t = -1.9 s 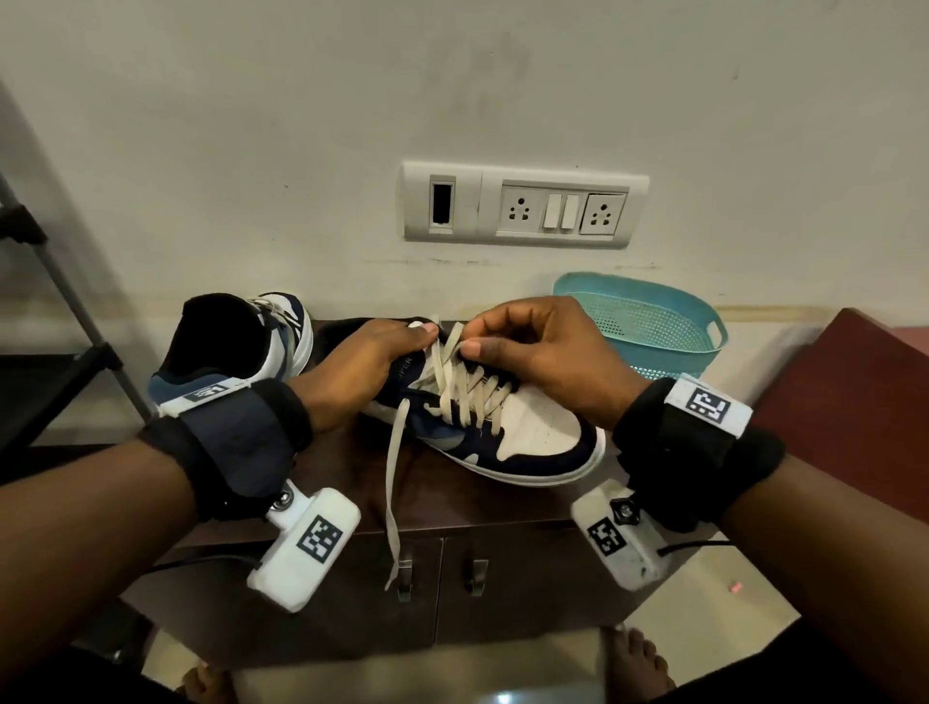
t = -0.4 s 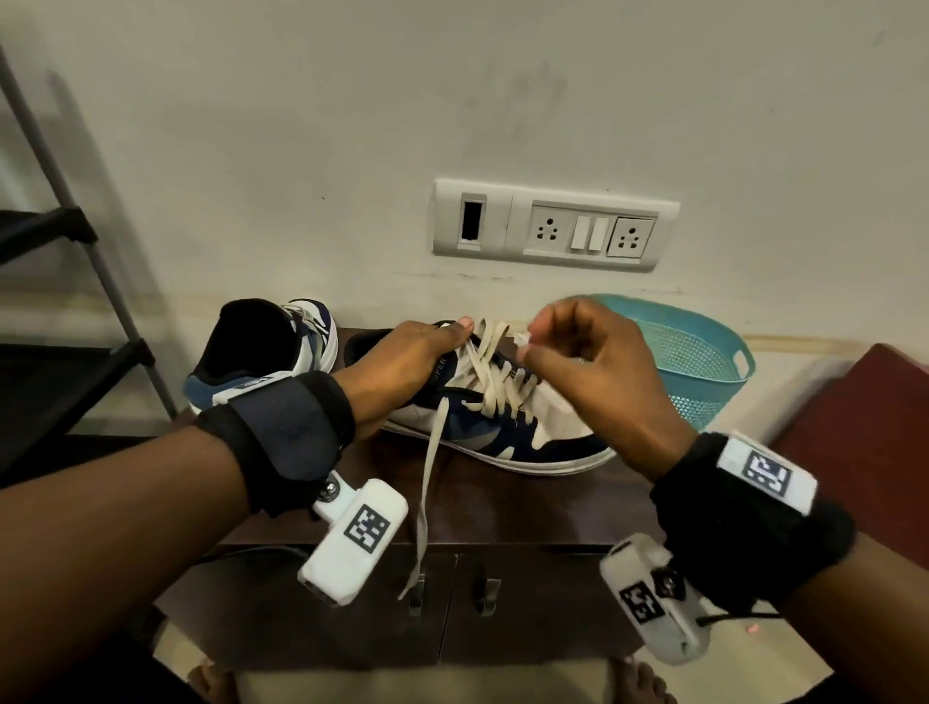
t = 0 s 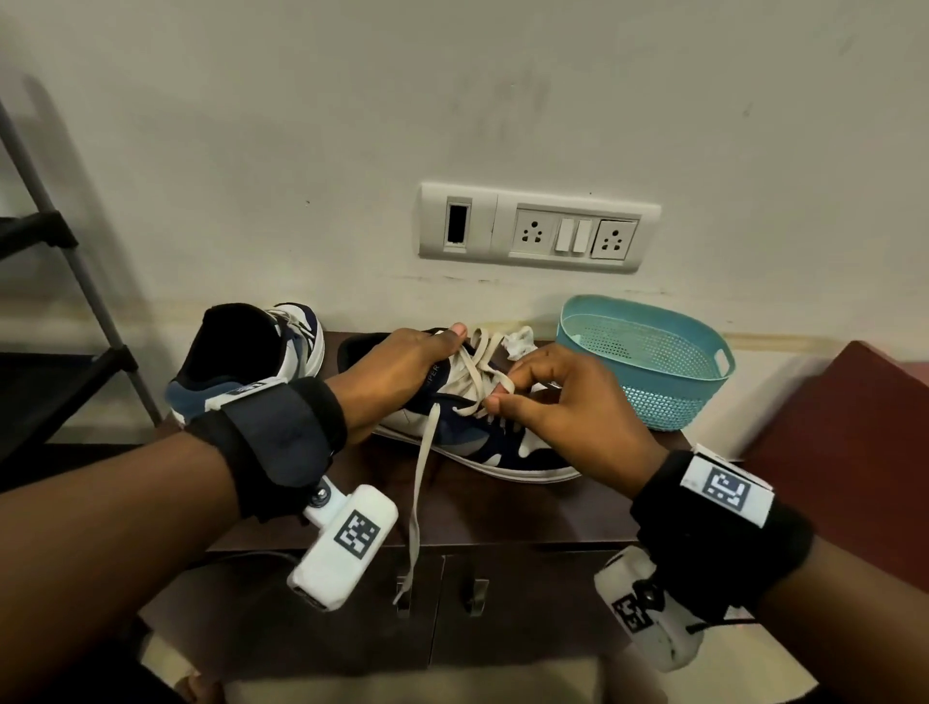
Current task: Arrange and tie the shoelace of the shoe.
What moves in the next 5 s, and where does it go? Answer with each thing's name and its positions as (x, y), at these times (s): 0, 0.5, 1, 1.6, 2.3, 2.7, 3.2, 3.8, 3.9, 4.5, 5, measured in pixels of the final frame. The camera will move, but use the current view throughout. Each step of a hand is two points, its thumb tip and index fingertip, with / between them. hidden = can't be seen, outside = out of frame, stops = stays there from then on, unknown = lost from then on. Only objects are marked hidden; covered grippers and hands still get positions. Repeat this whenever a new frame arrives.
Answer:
navy and white sneaker: (462, 412) (456, 404) (458, 411) (450, 414) (484, 434) (487, 437) (490, 437) (489, 438) (487, 430) (467, 368) (461, 365)
cream shoelace: (479, 375) (475, 368) (474, 365) (476, 369) (476, 394) (478, 390) (481, 390) (484, 391) (482, 389) (475, 357) (462, 348)
left hand: (473, 321)/(468, 376) (464, 324)/(478, 369) (460, 323)/(476, 369) (451, 321)/(456, 376) (481, 329)/(455, 385) (467, 340)/(475, 382) (480, 338)/(482, 383) (474, 333)/(474, 388) (463, 332)/(470, 384) (444, 319)/(481, 340) (425, 306)/(465, 330)
right hand: (487, 398)/(501, 402) (449, 416)/(478, 420) (465, 399)/(475, 405) (454, 408)/(469, 360) (496, 372)/(487, 354) (511, 321)/(505, 329) (488, 367)/(497, 369) (505, 338)/(500, 341) (496, 352)/(491, 349) (451, 401)/(478, 434) (405, 589)/(413, 593)

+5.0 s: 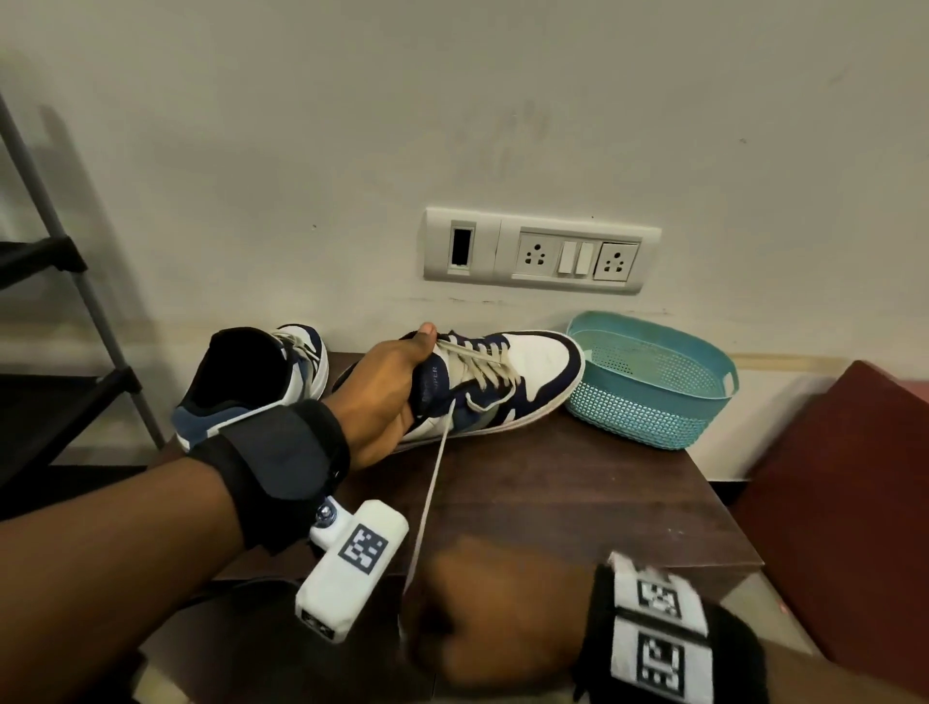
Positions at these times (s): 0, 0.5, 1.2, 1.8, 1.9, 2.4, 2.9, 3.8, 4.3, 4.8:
navy and white sneaker: (467, 388) (473, 409) (485, 520) (473, 550) (474, 550) (469, 549) (481, 534) (455, 413) (464, 436) (456, 457)
cream shoelace: (467, 370) (476, 399) (470, 471) (464, 497) (464, 497) (458, 493) (463, 471) (446, 346) (483, 387) (493, 396)
left hand: (431, 329)/(470, 352) (452, 351)/(482, 379) (472, 407)/(475, 424) (491, 423)/(473, 432) (492, 428)/(472, 431) (479, 422)/(468, 426) (471, 403)/(458, 418) (405, 327)/(462, 329) (449, 305)/(479, 345) (396, 373)/(405, 362)
right hand: (412, 621)/(420, 624) (437, 499)/(469, 533) (514, 376)/(513, 383) (567, 380)/(548, 348) (531, 407)/(507, 362) (496, 438)/(493, 428) (519, 419)/(535, 428) (573, 377)/(570, 394) (477, 410)/(486, 408) (476, 419)/(503, 415)

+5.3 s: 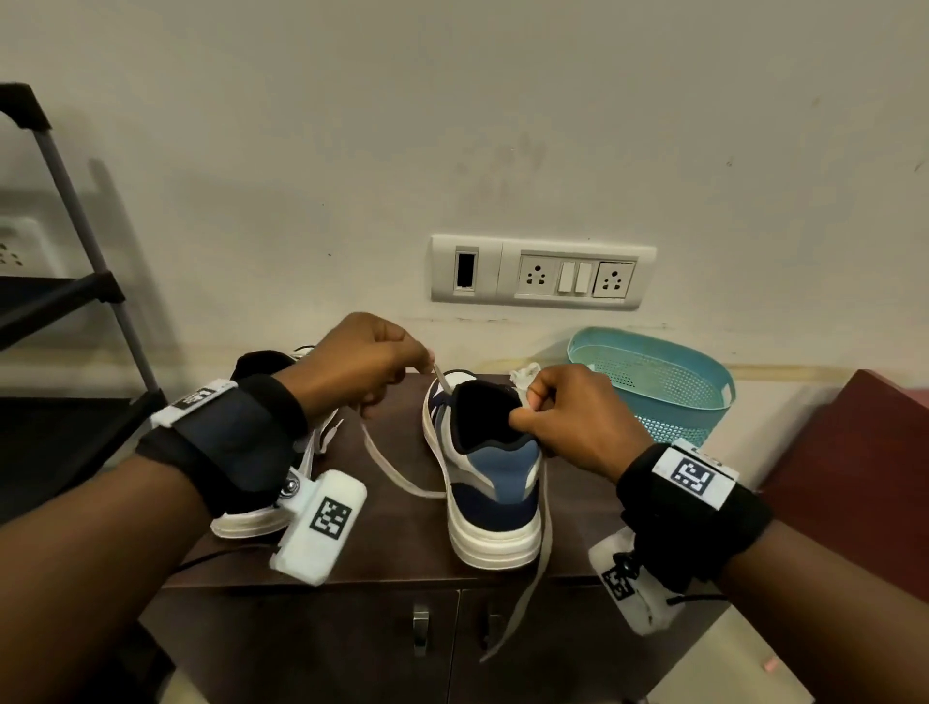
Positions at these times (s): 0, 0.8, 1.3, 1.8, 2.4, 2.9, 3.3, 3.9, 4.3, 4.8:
navy and white sneaker: (485, 464) (453, 488) (446, 496) (456, 494) (463, 497) (457, 501) (457, 511) (443, 507) stops
cream shoelace: (450, 388) (471, 413) (396, 461) (396, 461) (396, 461) (396, 461) (396, 461) (416, 430) (446, 417) (452, 345)
left hand: (428, 357)/(418, 378) (397, 343)/(395, 345) (475, 464)/(484, 430) (464, 388)/(443, 384) (486, 421)/(479, 399) (480, 397)/(460, 388) (479, 427)/(461, 395) (388, 407)/(365, 437) (387, 380)/(352, 416) (442, 305)/(434, 299)
right hand: (516, 419)/(535, 420) (577, 362)/(574, 373) (478, 474)/(525, 476) (494, 477)/(521, 503) (481, 430)/(511, 432) (483, 435)/(518, 445) (471, 440)/(516, 458) (505, 420)/(542, 441) (536, 380)/(536, 394) (457, 309)/(446, 324)

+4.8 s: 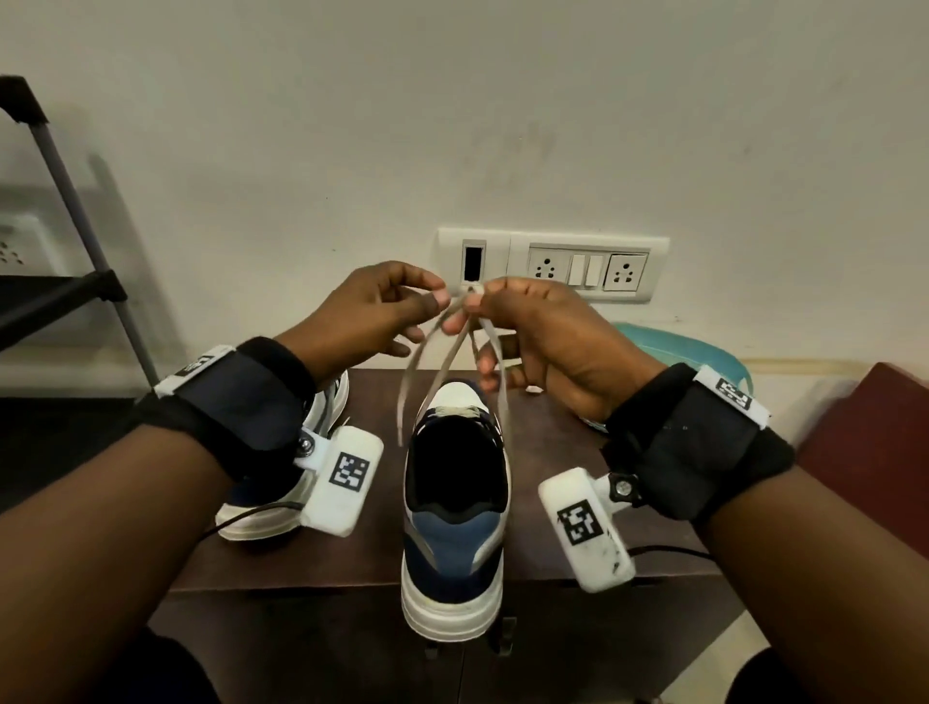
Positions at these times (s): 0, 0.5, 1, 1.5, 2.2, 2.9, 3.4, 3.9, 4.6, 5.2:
cream shoelace: (462, 341) (490, 311) (517, 344) (460, 408) (471, 407) (468, 392) (479, 373) (470, 416) (456, 415) (456, 396)
left hand: (451, 300)/(443, 293) (489, 327)/(498, 337) (517, 366)/(537, 349) (371, 373)/(358, 396) (462, 390)/(460, 397) (475, 366)/(445, 384) (468, 367)/(441, 386) (436, 407)/(403, 419) (422, 408)/(395, 427) (433, 336)/(448, 345)
right hand: (467, 304)/(456, 320) (528, 230)/(504, 248) (570, 233)/(556, 254) (630, 392)/(627, 426) (507, 412)/(509, 422) (458, 399)/(475, 413) (585, 309)/(625, 341) (636, 455)/(680, 500) (510, 429)/(520, 442) (496, 337)/(476, 342)

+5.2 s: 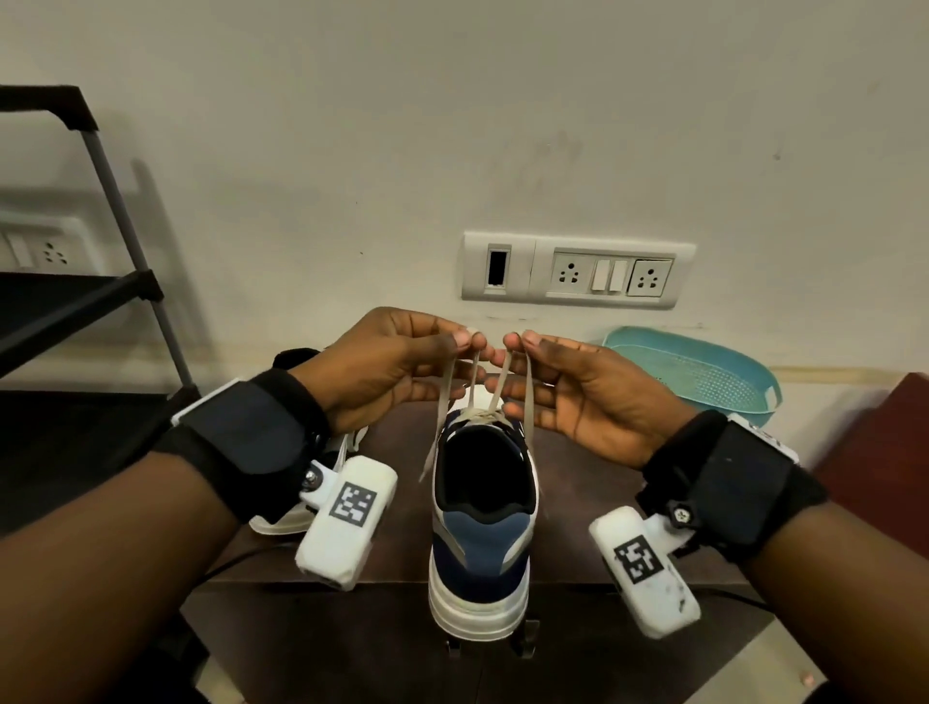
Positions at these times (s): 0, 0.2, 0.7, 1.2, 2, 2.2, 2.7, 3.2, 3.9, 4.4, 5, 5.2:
navy and white sneaker: (483, 508) (483, 508) (483, 508) (483, 508) (483, 508) (483, 508) (483, 508) (483, 508) (482, 453) (452, 446) stops
navy and white sneaker: (305, 435) (305, 435) (305, 435) (305, 435) (305, 435) (305, 435) (305, 435) (305, 435) (296, 441) (281, 463) (220, 520) (218, 516)
cream shoelace: (483, 399) (480, 402) (487, 377) (488, 378) (477, 387) (479, 380) (484, 380) (488, 419) (453, 379) stops
left hand: (464, 340)/(478, 348) (486, 327)/(486, 348) (483, 367)/(479, 338) (490, 371)/(477, 361) (476, 354)/(466, 354) (481, 346)/(467, 350) (469, 343)/(459, 354) (422, 376)/(410, 400) (289, 386)/(272, 355) (260, 436)/(256, 378) (274, 450)/(282, 354) (296, 423)/(292, 398)
right hand: (526, 341)/(505, 346) (514, 330)/(500, 347) (502, 357)/(497, 349) (505, 349)/(493, 357) (491, 372)/(482, 393) (481, 408)/(485, 398) (506, 342)/(507, 397) (569, 400)/(568, 460) (520, 418)/(507, 418) (443, 360)/(450, 310) (283, 446)/(334, 452) (303, 452)/(340, 466)

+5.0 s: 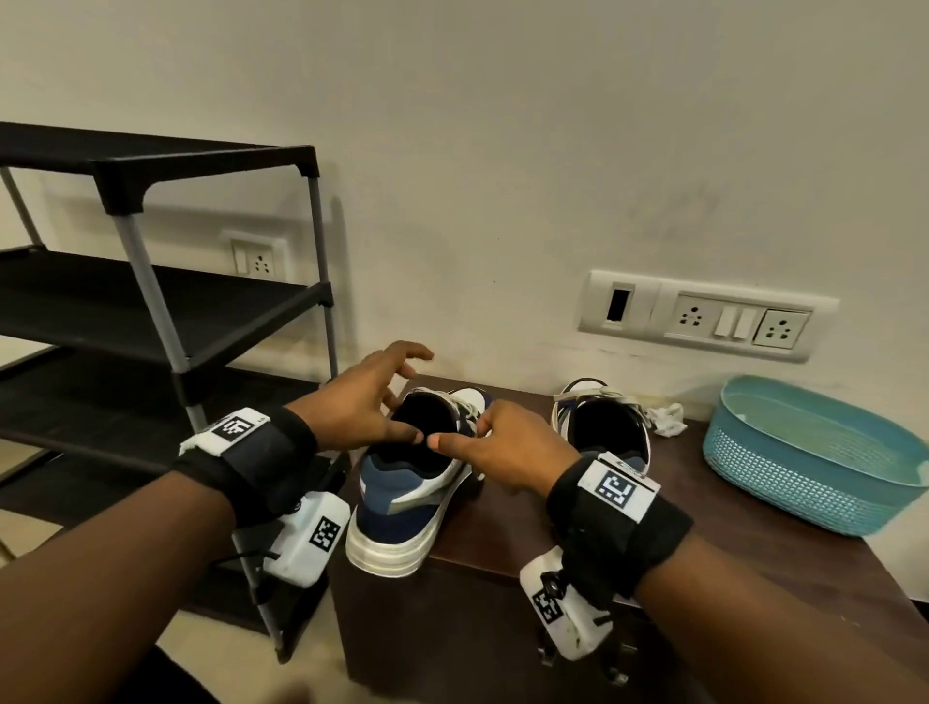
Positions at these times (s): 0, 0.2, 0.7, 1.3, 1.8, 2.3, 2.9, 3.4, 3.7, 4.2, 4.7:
navy and white sneaker: (412, 479) (411, 478) (408, 490) (402, 459) (432, 511) (438, 513) (477, 525) (472, 525) (468, 523) (469, 486) (474, 508)
cream shoelace: (462, 411) (462, 411) (462, 411) (462, 411) (462, 411) (462, 411) (469, 474) (466, 465) (459, 470) (458, 438) (465, 459)
left hand: (421, 438)/(434, 360) (441, 419)/(440, 397) (428, 362)/(404, 420) (410, 405)/(402, 425) (447, 410)/(421, 427) (477, 405)/(425, 428) (492, 414)/(463, 446) (482, 413)/(454, 444) (479, 407)/(449, 443) (471, 367)/(427, 404) (485, 396)/(439, 429)
right hand: (433, 436)/(475, 447) (445, 444)/(475, 461) (436, 457)/(454, 484) (418, 447)/(460, 489) (425, 533)/(443, 473) (433, 537)/(451, 507) (489, 439)/(495, 471) (537, 373)/(546, 386) (576, 337)/(563, 326) (491, 458)/(489, 435) (486, 461)/(487, 451)

